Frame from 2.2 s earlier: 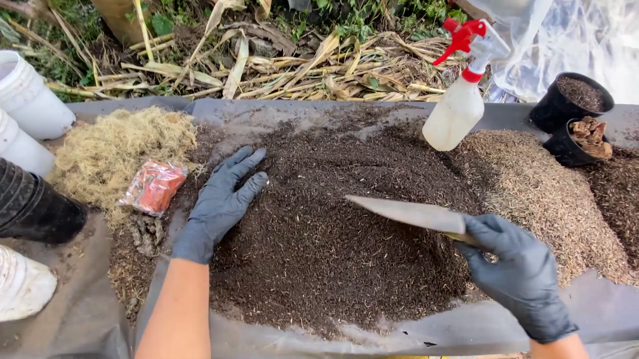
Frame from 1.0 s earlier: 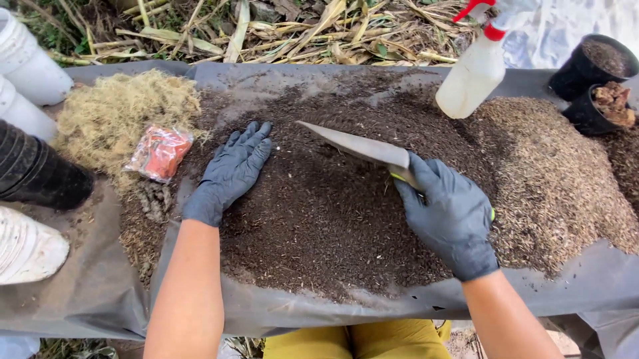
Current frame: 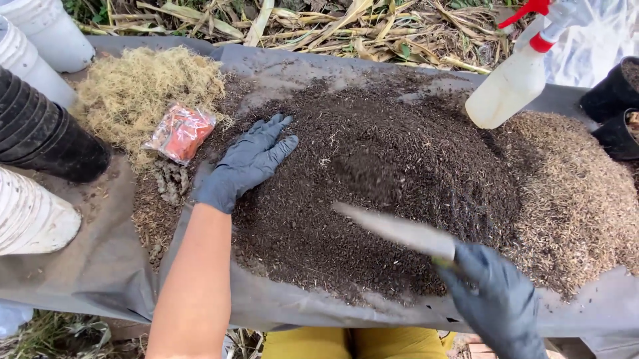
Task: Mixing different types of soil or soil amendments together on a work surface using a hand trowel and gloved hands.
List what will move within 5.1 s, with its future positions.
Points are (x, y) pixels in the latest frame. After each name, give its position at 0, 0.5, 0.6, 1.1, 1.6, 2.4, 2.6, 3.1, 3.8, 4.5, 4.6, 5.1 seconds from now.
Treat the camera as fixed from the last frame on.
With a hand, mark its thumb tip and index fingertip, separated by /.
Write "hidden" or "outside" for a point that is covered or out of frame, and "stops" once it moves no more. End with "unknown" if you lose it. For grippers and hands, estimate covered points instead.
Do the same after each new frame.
hand trowel with green and grey handle: (437, 248) (401, 241) (409, 204) (526, 264) (462, 213) (535, 198) (512, 193) (443, 134) (491, 175) (419, 95) (404, 96) (405, 131)
pile of dark soil mix: (369, 194) (377, 189) (382, 189) (370, 190) (371, 188) (370, 195) (361, 193) (364, 187) (370, 190) stops
left hand: (228, 153)/(271, 114) (199, 149)/(264, 113) (201, 150)/(265, 115) (202, 158)/(264, 115) (202, 153)/(265, 115) (285, 144)/(285, 116) (294, 148)/(292, 115) (306, 128)/(297, 96) (294, 176)/(305, 158) (273, 119)/(266, 102) (275, 111)/(258, 95) (316, 154)/(308, 111)
right hand: (438, 265)/(462, 246) (412, 248)/(407, 223) (418, 220)/(417, 199) (526, 274)/(529, 255) (487, 214)/(466, 198) (527, 207)/(536, 216) (501, 203)/(502, 211) (447, 147)/(451, 134) (517, 186)/(491, 161) (415, 101)/(416, 103) (401, 105)/(398, 101) (426, 126)/(407, 122)

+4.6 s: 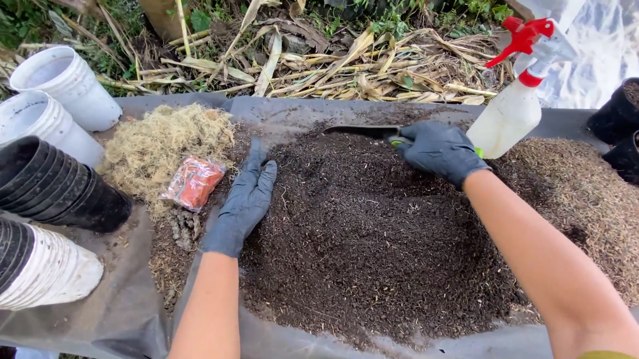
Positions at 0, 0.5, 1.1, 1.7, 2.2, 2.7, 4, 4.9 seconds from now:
hand trowel with green and grey handle: (399, 137) (400, 172) (510, 196) (514, 188) stops
pile of dark soil mix: (369, 234) (370, 234) (375, 232) (377, 235) (377, 234) (370, 238) (383, 228) (382, 227)
left hand: (276, 161)/(263, 145) (314, 200)/(307, 159) (305, 198)/(292, 160) (334, 248)/(309, 160) (363, 178)/(372, 142) (327, 194)/(322, 166) (304, 185)/(304, 163) (274, 176)/(265, 163)
right hand: (397, 145)/(395, 140) (421, 165)/(403, 162) (513, 211)/(516, 187) (421, 244)/(429, 173) (391, 164)/(376, 143) (381, 185)/(367, 169) (428, 257)/(386, 192) (305, 240)/(291, 235)

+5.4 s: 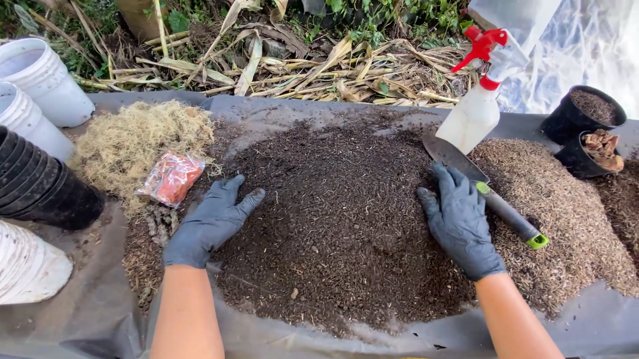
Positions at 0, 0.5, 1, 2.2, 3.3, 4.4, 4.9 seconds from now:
pile of dark soil mix: (339, 224) (341, 225) (348, 223) (348, 226) (354, 221) (358, 222) (362, 222)
left hand: (263, 195)/(244, 175) (282, 168)/(282, 166) (320, 135)/(321, 133) (300, 184)/(298, 170) (290, 173)/(295, 154) (280, 172)/(292, 155) (280, 178)/(280, 152)
right hand: (417, 191)/(427, 166) (391, 172)/(395, 144) (351, 127)/(339, 126) (373, 146)/(379, 140) (406, 288)/(382, 250) (306, 258)/(282, 231) (345, 189)/(329, 178)

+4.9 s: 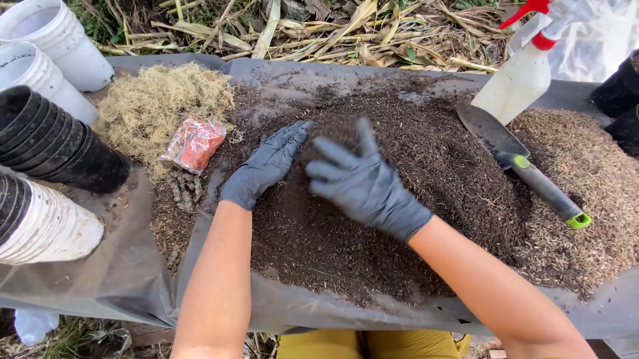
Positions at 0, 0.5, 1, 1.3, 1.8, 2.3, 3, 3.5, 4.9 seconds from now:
hand trowel with green and grey handle: (517, 160) (517, 160) (517, 160) (517, 160) (521, 164) (526, 204) (557, 189) (508, 205) (514, 191)
pile of dark soil mix: (384, 194) (371, 192) (374, 195) (377, 199) (376, 201) (374, 197) (378, 193) (374, 197) (375, 198)
left hand: (300, 147)/(299, 120) (308, 144)/(307, 123) (310, 145)/(306, 122) (309, 148)/(307, 127) (308, 148)/(304, 123) (306, 149)/(304, 123) (307, 146)/(304, 122) (308, 146)/(304, 122) (293, 174)/(315, 157)
right hand: (370, 159)/(355, 146) (472, 221)/(483, 182) (445, 201)/(489, 169) (464, 174)/(476, 140) (537, 175)/(558, 191) (521, 244)/(549, 202) (578, 223)/(568, 178) (506, 233)/(522, 203) (541, 227)/(535, 207)

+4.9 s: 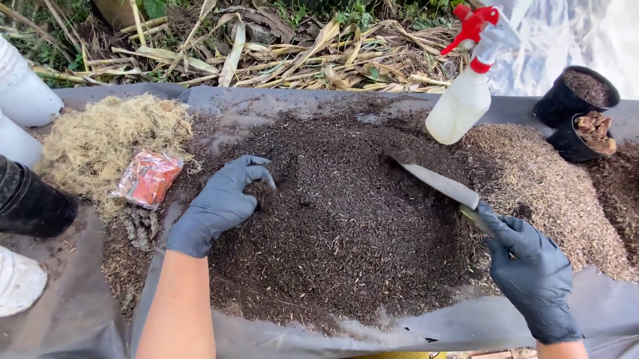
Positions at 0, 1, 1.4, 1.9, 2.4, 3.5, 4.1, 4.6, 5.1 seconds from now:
hand trowel with green and grey handle: (469, 204) (426, 287) (400, 314) (412, 219) (340, 263) (426, 226) (461, 176) stops
left hand: (253, 203)/(275, 184) (272, 192)/(277, 155) (271, 192)/(276, 155) (271, 190)/(277, 154) (265, 173)/(275, 153) (282, 178)/(270, 156) (271, 184)/(232, 146) (278, 214)/(247, 189) (328, 150)/(305, 121)
right hand: (495, 238)/(488, 219) (436, 290)/(448, 279) (424, 307)/(405, 304) (422, 237)/(421, 222) (352, 273)/(378, 260) (450, 235)/(438, 222) (472, 190)/(475, 171) stops

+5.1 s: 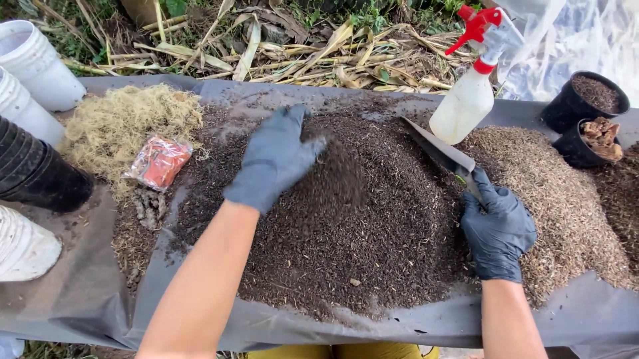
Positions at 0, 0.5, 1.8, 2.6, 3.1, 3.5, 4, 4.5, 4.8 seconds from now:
pile of dark soil mix: (339, 214) (341, 214) (339, 210) (327, 209) (331, 212) (329, 213) (335, 212) stops
left hand: (329, 139)/(310, 111) (379, 153)/(369, 130) (333, 211)/(319, 136) (300, 164)/(302, 155) (277, 145)/(272, 130) (265, 157)/(254, 136) (301, 112)/(307, 97) (388, 157)/(376, 126) (367, 180)/(362, 145)
right hand: (472, 187)/(476, 168) (468, 191)/(474, 167) (369, 193)/(400, 140) (338, 154)/(367, 168) (381, 176)/(381, 143) (389, 174)/(389, 145) (387, 172)/(389, 144) (391, 177)/(395, 147) (385, 189)/(389, 158)

